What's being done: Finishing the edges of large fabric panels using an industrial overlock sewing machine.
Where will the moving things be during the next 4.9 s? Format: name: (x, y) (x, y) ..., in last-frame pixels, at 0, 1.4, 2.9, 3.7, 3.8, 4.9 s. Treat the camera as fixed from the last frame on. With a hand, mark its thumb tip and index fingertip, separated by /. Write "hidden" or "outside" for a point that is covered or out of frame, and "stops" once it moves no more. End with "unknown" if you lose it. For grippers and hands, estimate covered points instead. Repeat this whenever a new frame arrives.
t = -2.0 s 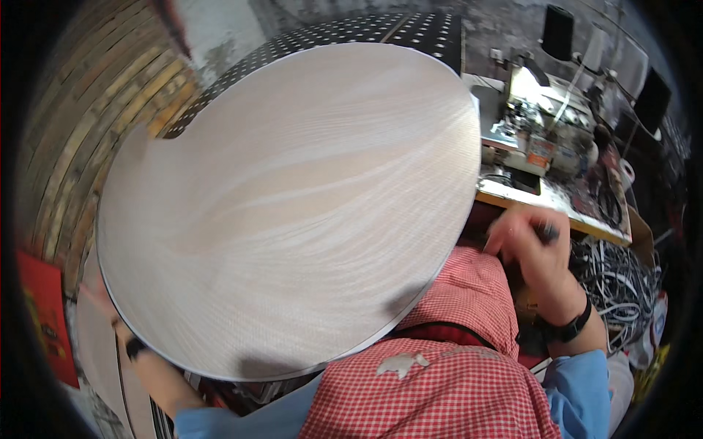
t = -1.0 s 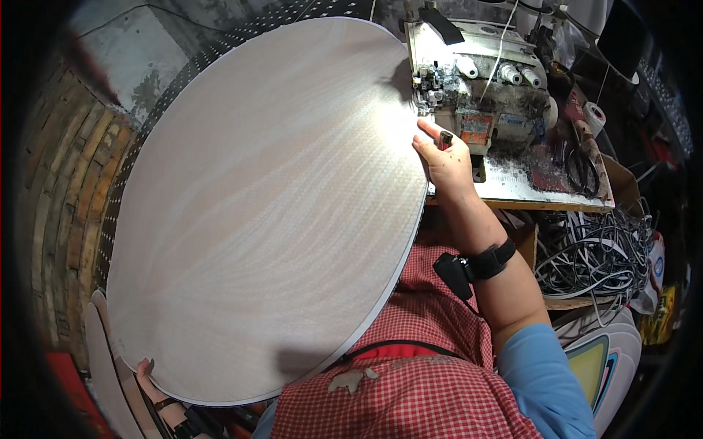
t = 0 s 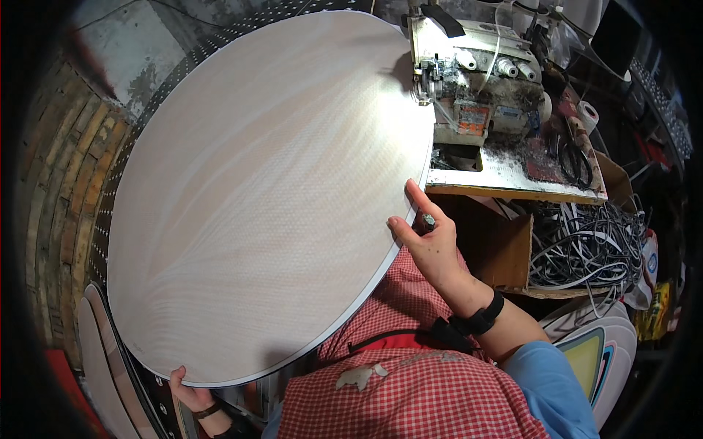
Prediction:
dark red lighter: (425, 223) (412, 247) (423, 224) (423, 225) (428, 220) (411, 245)
left hand: (180, 370)/(171, 350) (250, 361)/(251, 337) (226, 367)/(228, 344) (231, 368)/(232, 348) (227, 369)/(228, 349) (231, 363)/(230, 341)
right hand: (393, 222)/(409, 182) (384, 247)/(394, 206) (394, 226)/(403, 189) (395, 227)/(405, 190) (398, 222)/(409, 185) (383, 246)/(395, 205)

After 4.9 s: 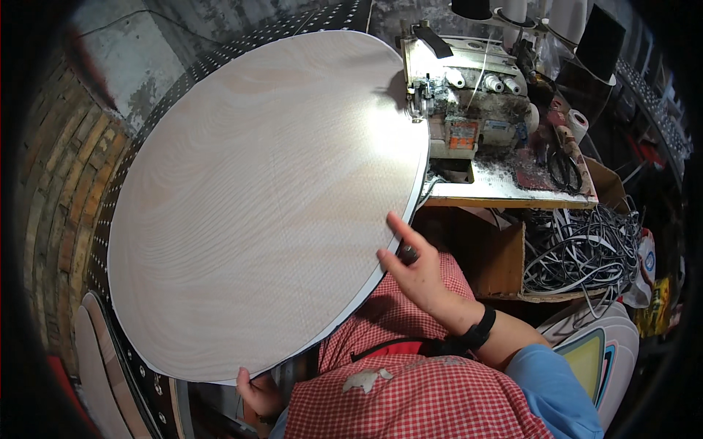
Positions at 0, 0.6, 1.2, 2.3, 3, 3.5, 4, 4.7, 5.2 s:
dark red lighter: (408, 254) (413, 243) (408, 246) (413, 249) (417, 241) (400, 264) (413, 244) (426, 224) (420, 239)
left hand: (233, 371)/(232, 351) (235, 371)/(233, 351) (241, 372)/(244, 352) (233, 379)/(236, 359) (228, 380)/(231, 363) (237, 378)/(237, 360) (240, 380)/(237, 364) (232, 379)/(230, 361) (233, 374)/(232, 354)
right hand: (381, 255)/(391, 216) (384, 246)/(397, 210) (385, 243)/(395, 208) (384, 250)/(395, 215) (388, 243)/(403, 206) (375, 261)/(388, 220) (387, 244)/(396, 209) (399, 226)/(410, 194) (393, 240)/(403, 204)

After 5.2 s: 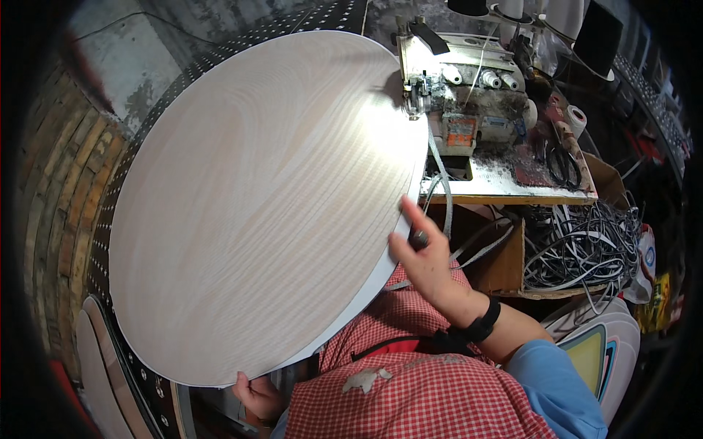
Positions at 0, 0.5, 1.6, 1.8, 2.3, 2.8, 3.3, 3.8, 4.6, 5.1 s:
dark red lighter: (418, 238) (401, 263) (412, 237) (405, 250) (409, 244) (415, 240) (419, 231) (416, 233) (419, 227) (421, 219)
right hand: (391, 240)/(401, 203) (380, 257)/(390, 218) (384, 240)/(394, 204) (381, 249)/(388, 214) (384, 245)/(390, 213) (389, 240)/(395, 209) (391, 234)/(400, 200) (389, 234)/(400, 199) (394, 227)/(402, 194) (395, 222)/(404, 191)

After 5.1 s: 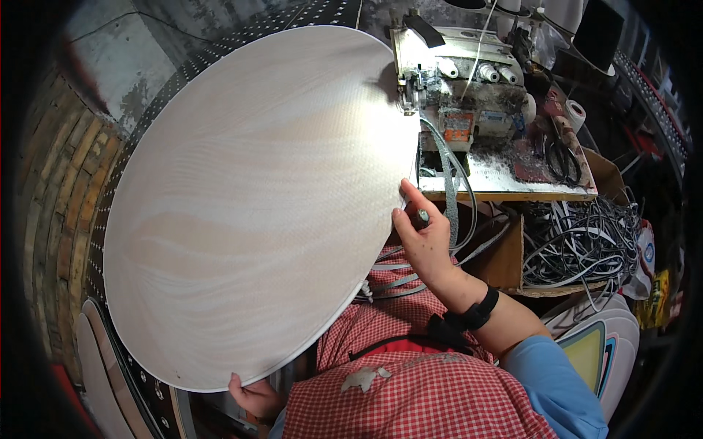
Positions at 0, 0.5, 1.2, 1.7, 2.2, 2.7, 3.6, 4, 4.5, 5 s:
round beige fabric mat: (258, 201) (262, 200) (267, 191) (271, 177) (268, 168) (250, 162) (261, 142) (287, 126) (293, 122) (295, 119)
dark red lighter: (418, 217) (420, 227) (422, 198) (424, 164) (416, 143) (385, 142) (384, 148) (384, 133) (383, 133) (377, 124)
left hand: (233, 377)/(230, 357) (233, 372)/(229, 359) (260, 358)/(267, 335) (273, 330)/(272, 312) (272, 313)/(255, 291) (226, 300)/(220, 282) (348, 85)/(363, 83) (359, 110)/(358, 84) (356, 109)/(355, 82) (354, 104)/(354, 78)
right hand: (391, 220)/(400, 188) (391, 225)/(398, 196) (395, 197)/(402, 170) (400, 162)/(405, 139) (392, 140)/(399, 124) (361, 142)/(373, 122) (361, 156)/(360, 133) (385, 116)/(378, 137) (385, 113)/(376, 136) (377, 106)/(366, 131)

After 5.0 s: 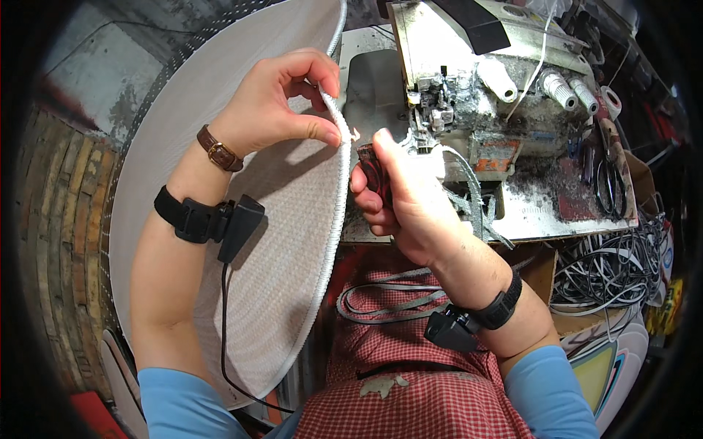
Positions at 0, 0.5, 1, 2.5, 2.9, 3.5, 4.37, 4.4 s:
round beige fabric mat: (247, 187) (201, 231) (216, 292) hidden hidden (550, 430) (595, 399) (595, 399)
dark red lighter: (375, 173) (283, 203) (459, 251) hidden hidden outside (445, 303) (448, 303)
bunch of gray fabric trimmings: (387, 299) (387, 299) (433, 299) hidden hidden hidden (454, 372) (458, 374)
left hand: (335, 144)/(332, 96) (209, 234)/(188, 167) (318, 401)/(347, 378) unknown
right hand: (373, 141)/(358, 185) (298, 199)/(299, 206) (432, 254)/(425, 248) unknown

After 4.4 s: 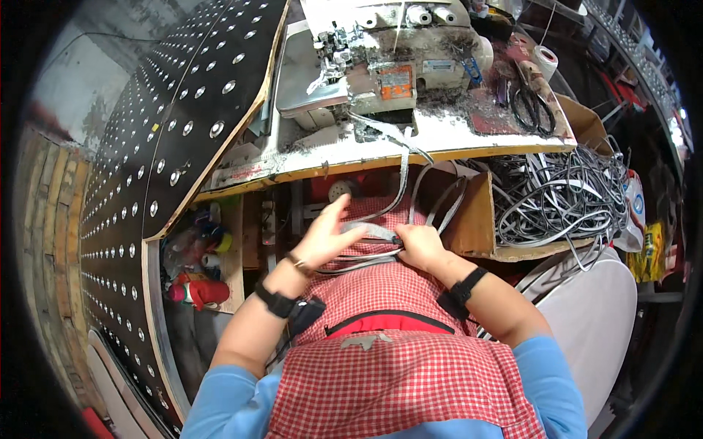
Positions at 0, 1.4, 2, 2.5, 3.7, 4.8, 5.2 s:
round beige fabric mat: (110, 393) (110, 393) (138, 434) (108, 399) (165, 383) (196, 212) (204, 208)
dark red lighter: (397, 239) hidden hidden hidden (155, 229) (333, 138) (360, 100)
left hand: (357, 229)/(351, 201) (137, 356)/(130, 357) outside unknown

